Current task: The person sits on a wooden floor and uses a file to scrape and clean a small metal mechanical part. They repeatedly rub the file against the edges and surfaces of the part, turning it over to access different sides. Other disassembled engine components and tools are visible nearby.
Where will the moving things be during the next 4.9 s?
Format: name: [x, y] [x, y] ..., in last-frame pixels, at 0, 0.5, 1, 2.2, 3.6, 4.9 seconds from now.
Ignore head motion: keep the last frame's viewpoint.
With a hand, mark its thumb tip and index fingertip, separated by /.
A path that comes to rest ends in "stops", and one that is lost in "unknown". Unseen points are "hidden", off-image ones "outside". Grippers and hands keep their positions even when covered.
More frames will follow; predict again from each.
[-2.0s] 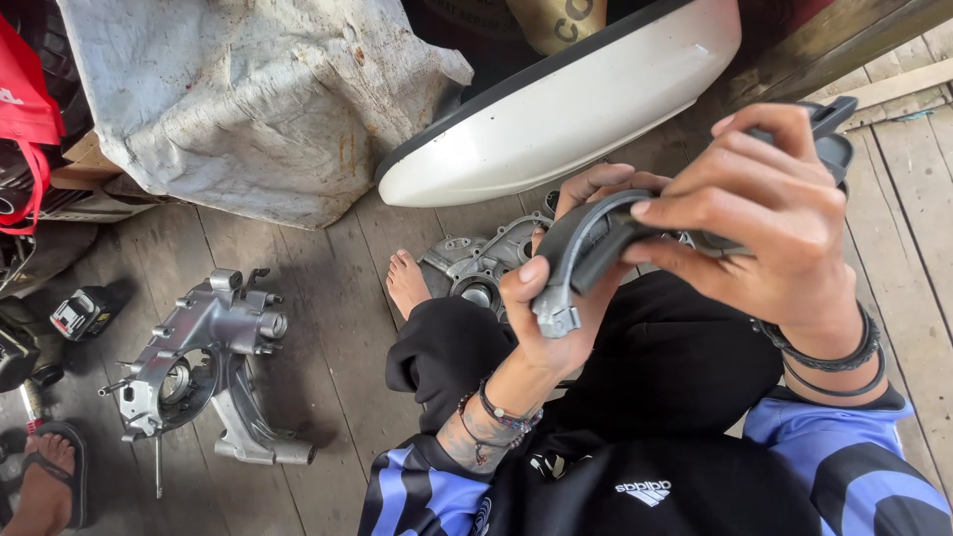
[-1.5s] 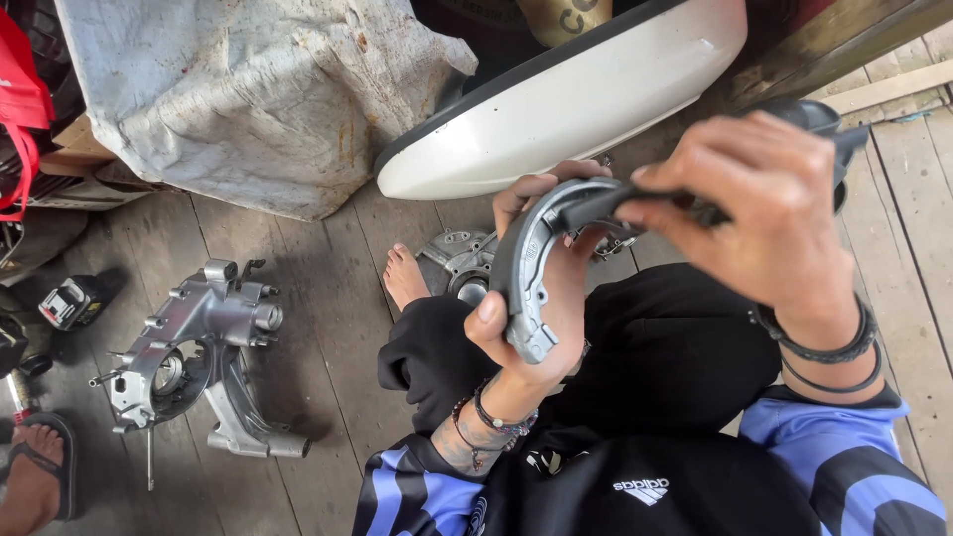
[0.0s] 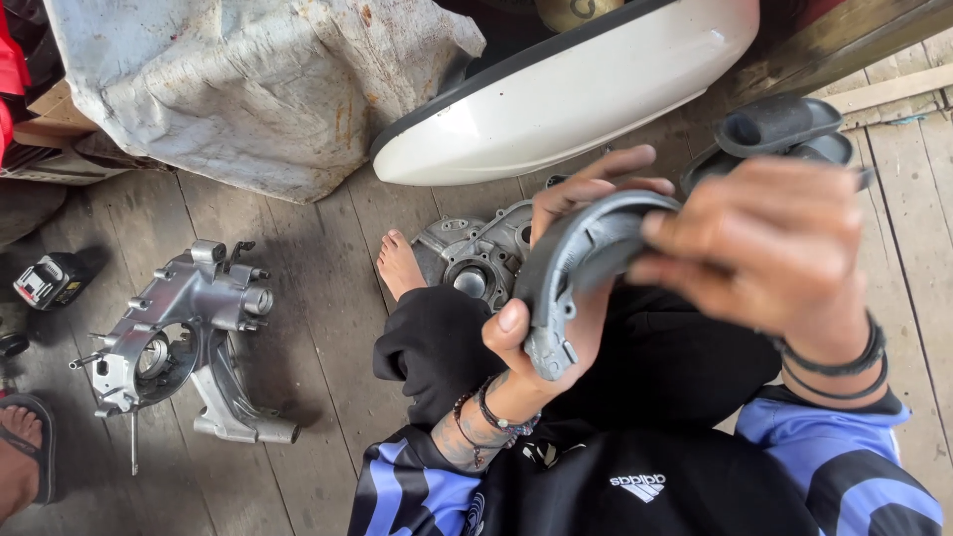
curved metal brake shoe: [563, 249] [548, 226] [562, 208] [598, 175] [584, 198] [588, 174]
black-handled wire brush: [692, 231] [680, 229] [717, 196] [695, 259] [696, 291] [728, 170]
left hand: [522, 302]/[607, 198] [499, 285]/[576, 177] [498, 232]/[610, 170] [551, 210]/[586, 141] [538, 215]/[604, 155] [557, 209]/[559, 133]
right hand: [630, 261]/[661, 223] [608, 252]/[651, 218] [629, 248]/[662, 213] [629, 280]/[664, 249] [629, 327]/[641, 286] [673, 169]/[730, 149]

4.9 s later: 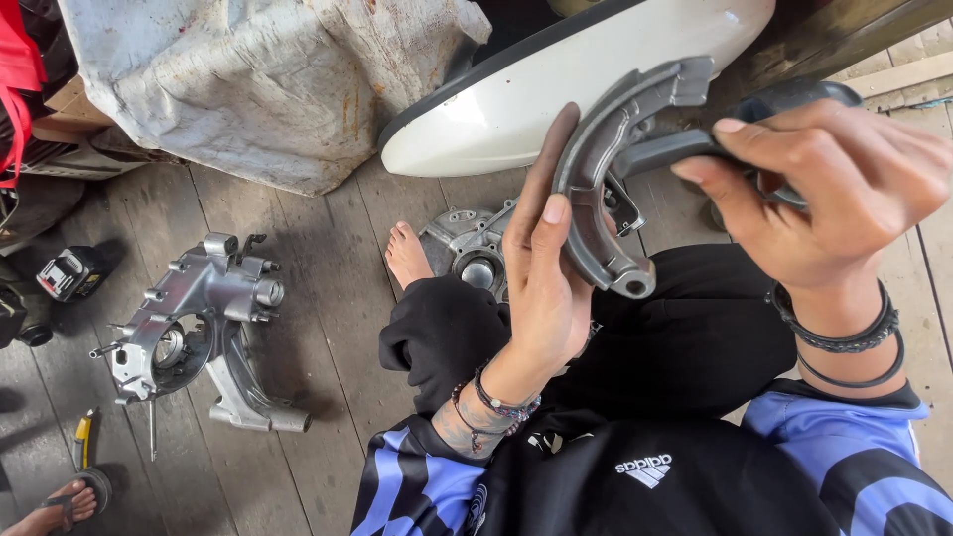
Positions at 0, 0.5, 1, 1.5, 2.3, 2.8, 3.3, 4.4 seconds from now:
curved metal brake shoe: [593, 158] [615, 140] [632, 130] [622, 138] [604, 132] [578, 128] [592, 148] [665, 196]
black-handled wire brush: [737, 152] [753, 156] [738, 162] [676, 257] [695, 263] [707, 245] [712, 242] [745, 220]
left hand: [560, 193]/[563, 117] [592, 217]/[561, 127] [618, 226]/[562, 134] [639, 229]/[573, 152] [638, 231]/[560, 153] [596, 239]/[529, 151] [599, 263]/[536, 172] [677, 286]/[636, 218]
right hand: [680, 152]/[739, 131] [694, 163]/[750, 136] [695, 173]/[719, 173] [650, 210]/[685, 236] [645, 221]/[694, 242] [629, 248]/[666, 239] [638, 250]/[689, 243] [734, 211]/[746, 227]

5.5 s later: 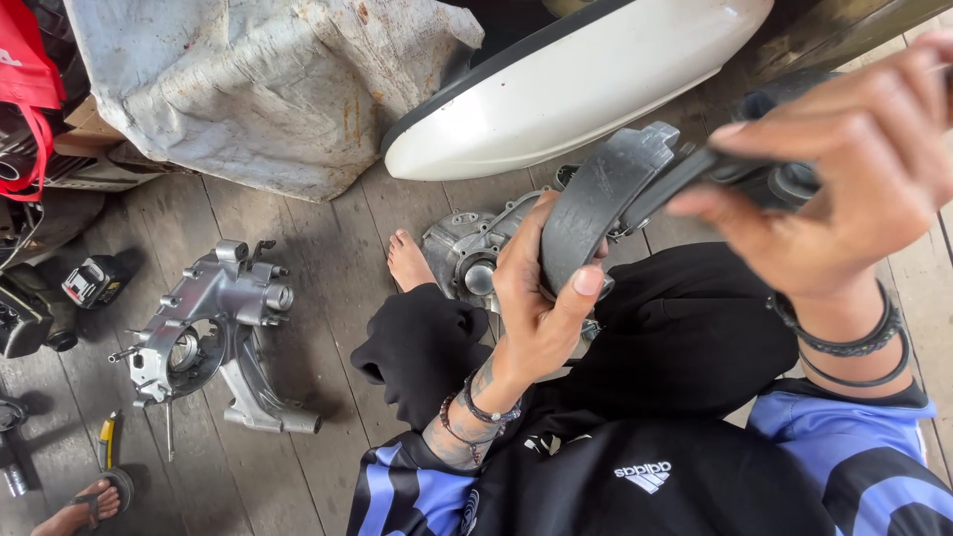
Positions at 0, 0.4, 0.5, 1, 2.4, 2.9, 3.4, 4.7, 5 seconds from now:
curved metal brake shoe: [599, 197] [596, 205] [593, 202] [590, 201] [584, 200] [588, 196] [574, 196] [587, 230] [595, 231]
black-handled wire brush: [752, 161] [738, 167] [787, 129] [765, 144] [746, 152] [766, 136] [734, 158] [772, 144] [761, 158]
left hand: [591, 268]/[597, 241] [583, 277]/[585, 237] [582, 276]/[585, 244] [585, 272]/[586, 238] [573, 271]/[582, 238] [573, 270]/[588, 238] [560, 270]/[575, 227] [580, 310]/[571, 244] [591, 309]/[575, 240]
right hand: [666, 214]/[721, 137] [671, 219]/[721, 142] [686, 200]/[742, 115] [671, 205]/[723, 123] [660, 205]/[714, 126] [675, 195]/[725, 114] [640, 219]/[687, 147] [705, 212]/[753, 127] [693, 224]/[743, 139]

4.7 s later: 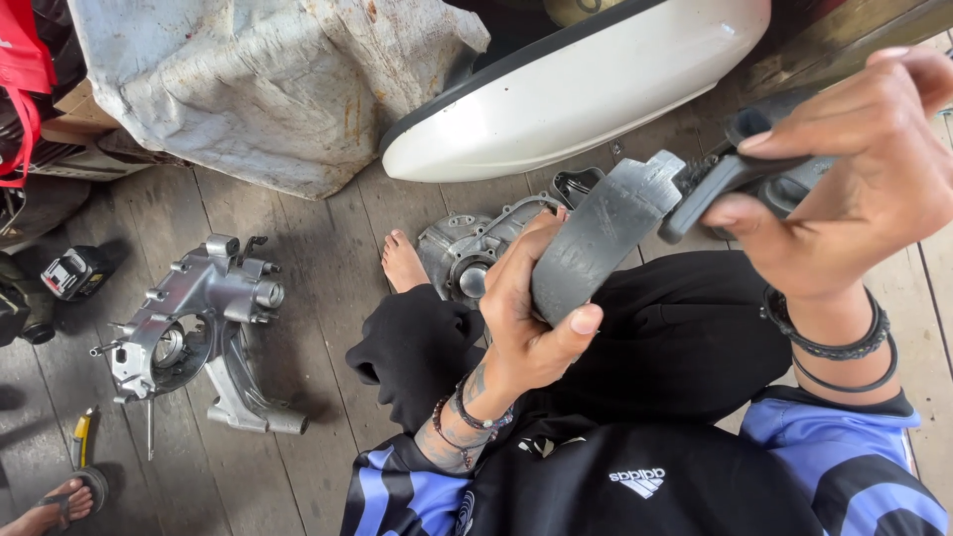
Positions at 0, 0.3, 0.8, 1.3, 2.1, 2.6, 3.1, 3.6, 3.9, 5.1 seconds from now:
curved metal brake shoe: [602, 232] [608, 234] [604, 230] [607, 230] [606, 231] [588, 243] [583, 243] [587, 248] stops
black-handled wire brush: [783, 156] [772, 169] [780, 166] [785, 157] [802, 141] [754, 182] [731, 222] [736, 222] stops
left hand: [595, 310]/[582, 246] [605, 310]/[586, 243] [588, 304]/[587, 249] [606, 299]/[590, 240] [645, 276]/[591, 191] [620, 270]/[627, 230] [601, 261]/[627, 222] [615, 252]/[634, 229] [601, 267]/[630, 232] [613, 258]/[630, 232]
right hand: [717, 219]/[763, 139] [704, 231]/[753, 150] [714, 222]/[768, 148] [698, 224]/[765, 148] [828, 151]/[793, 114] [664, 273]/[714, 185] [635, 313]/[684, 222] [641, 310]/[685, 221] [649, 305]/[691, 215] [641, 308]/[689, 217]

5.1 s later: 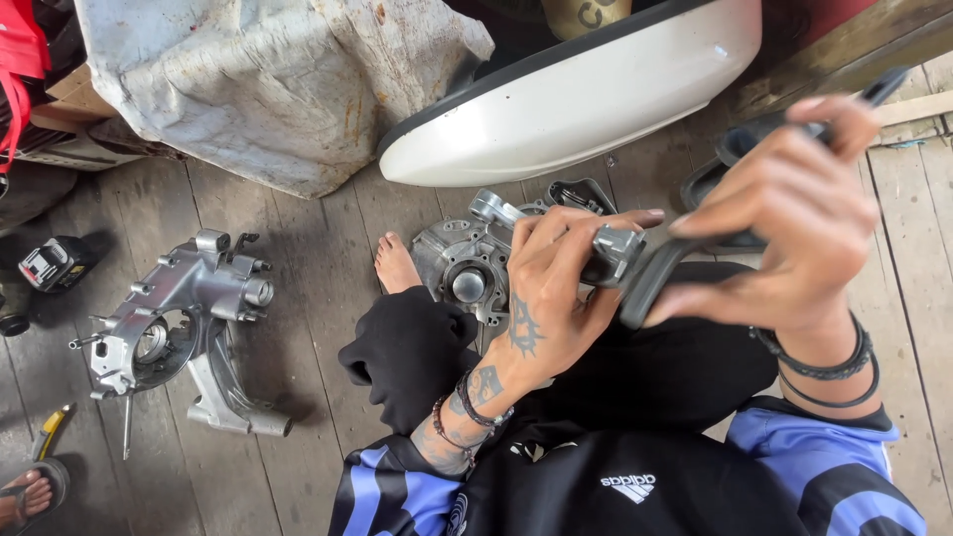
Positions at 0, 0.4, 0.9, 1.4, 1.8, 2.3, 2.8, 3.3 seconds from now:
black-handled wire brush: [742, 226] [752, 197] [743, 212] [743, 227] [762, 182] [752, 193] [734, 222] [738, 228]
left hand: [614, 257]/[632, 232] [608, 256]/[638, 228] [609, 259]/[636, 231] [604, 268]/[642, 227] [613, 257]/[639, 233] [606, 259]/[633, 230] [591, 272]/[637, 224] [608, 264]/[630, 232]
right hand: [642, 306]/[690, 219] [656, 288]/[704, 199] [647, 302]/[694, 213] [644, 315]/[689, 224] [659, 292]/[708, 201] [650, 292]/[700, 202] [625, 304]/[675, 227] [634, 312]/[675, 228]

